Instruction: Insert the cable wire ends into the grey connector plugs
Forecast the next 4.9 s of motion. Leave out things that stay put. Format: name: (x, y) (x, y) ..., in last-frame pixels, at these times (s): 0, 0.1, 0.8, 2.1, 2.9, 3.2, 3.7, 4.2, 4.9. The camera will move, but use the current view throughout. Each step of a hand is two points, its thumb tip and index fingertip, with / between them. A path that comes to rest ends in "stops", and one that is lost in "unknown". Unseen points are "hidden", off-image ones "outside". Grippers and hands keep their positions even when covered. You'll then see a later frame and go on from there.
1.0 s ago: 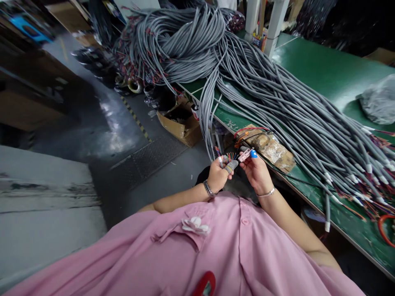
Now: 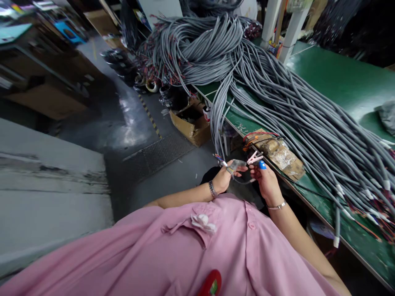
grey cable with coloured wire ends: (235, 168) (234, 168) (240, 179) (238, 176) (239, 180) (240, 179) (238, 178) (238, 176) (239, 172)
left hand: (237, 163)/(243, 165) (238, 163)/(243, 165) (247, 183)/(244, 180) (243, 174)/(241, 182) (246, 181)/(243, 186) (247, 180)/(243, 186) (245, 176)/(241, 184) (246, 177)/(240, 181) (248, 174)/(243, 177)
right hand: (260, 163)/(253, 164) (260, 164)/(253, 164) (247, 177)/(247, 176) (246, 173)/(246, 172) (245, 174)/(245, 175) (246, 174)/(245, 175) (246, 173)/(245, 174) (268, 162)/(257, 166) (261, 153)/(253, 158)

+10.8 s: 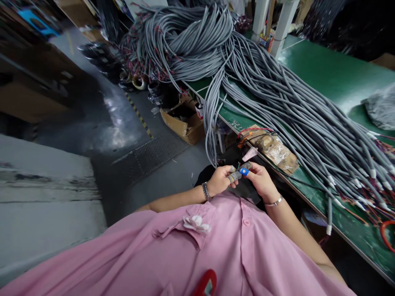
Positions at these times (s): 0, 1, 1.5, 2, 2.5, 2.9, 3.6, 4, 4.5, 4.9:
grey cable with coloured wire ends: (235, 175) (233, 170) (235, 169) (235, 174) (232, 169) (233, 166) (234, 167) (232, 170) (234, 167) (231, 170)
left hand: (241, 175)/(237, 179) (240, 168)/(236, 174) (242, 168)/(239, 173) (242, 174)/(236, 179) (237, 168)/(234, 173) (238, 164)/(237, 169) (241, 165)/(238, 170) (238, 167)/(235, 172) (240, 164)/(238, 169) (237, 167)/(234, 172)
right hand: (241, 171)/(242, 171) (257, 158)/(249, 163) (255, 158)/(245, 161) (241, 167)/(243, 162) (258, 156)/(247, 159) (259, 150)/(247, 155) (260, 150)/(249, 154) (258, 152)/(249, 156) (257, 151)/(250, 154) (257, 157)/(244, 161)

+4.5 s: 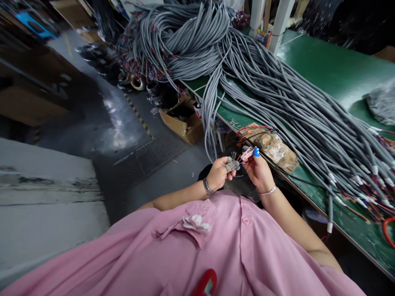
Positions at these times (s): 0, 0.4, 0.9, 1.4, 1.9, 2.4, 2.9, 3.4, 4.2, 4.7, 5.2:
grey cable with coloured wire ends: (233, 166) (230, 170) (233, 176) (234, 175) (231, 170) (232, 172) (231, 172) (232, 173) (232, 174) (234, 178) (232, 172)
left hand: (238, 163)/(236, 168) (235, 166)/(232, 171) (242, 177)/(237, 180) (243, 174)/(239, 178) (236, 167)/(236, 171) (239, 171)/(236, 176) (238, 170)/(236, 176) (238, 170)/(236, 176) (239, 172)/(237, 178) (241, 178)/(237, 183) (239, 170)/(237, 174)
right hand: (256, 150)/(249, 153) (255, 155)/(242, 160) (238, 168)/(238, 170) (241, 168)/(241, 170) (244, 165)/(244, 167) (238, 166)/(240, 167) (240, 165)/(240, 166) (242, 165)/(242, 166) (243, 167)/(243, 167) (242, 168)/(242, 170) (260, 151)/(247, 157)

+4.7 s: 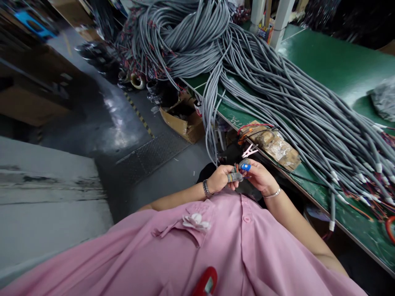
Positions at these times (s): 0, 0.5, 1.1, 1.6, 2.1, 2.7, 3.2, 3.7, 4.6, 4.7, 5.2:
grey cable with coloured wire ends: (235, 176) (234, 170) (236, 164) (234, 166) (234, 166) (235, 165) (232, 166) (234, 164) (236, 172) (234, 171) (232, 168)
left hand: (243, 176)/(239, 181) (240, 168)/(238, 172) (243, 162)/(241, 167) (241, 164)/(238, 169) (240, 162)/(238, 167) (240, 163)/(238, 168) (238, 162)/(237, 166) (240, 162)/(238, 166) (244, 171)/(239, 175) (241, 168)/(237, 175) (238, 165)/(235, 170)
right hand: (243, 166)/(243, 168) (262, 149)/(248, 155) (259, 146)/(248, 153) (265, 146)/(249, 153) (260, 148)/(249, 152) (259, 146)/(249, 150) (256, 149)/(248, 152) (258, 147)/(250, 151) (243, 165)/(242, 166) (243, 165)/(242, 165) (254, 157)/(247, 161)

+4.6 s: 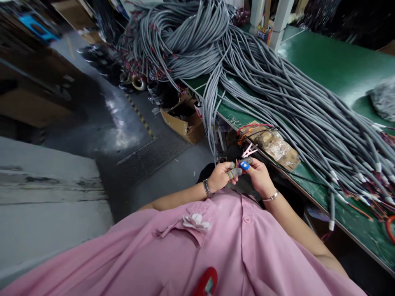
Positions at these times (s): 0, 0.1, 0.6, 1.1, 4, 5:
grey cable with coloured wire ends: (235, 172) (234, 171) (232, 168) (235, 164) hidden (265, 109)
left hand: (243, 171)/(238, 175) (240, 168)/(237, 174) (237, 165)/(235, 170) (242, 162)/(238, 167) unknown
right hand: (242, 164)/(242, 166) (242, 164)/(242, 165) (253, 156)/(247, 161) (257, 146)/(249, 152) (298, 188)/(295, 185) (297, 189)/(294, 188)

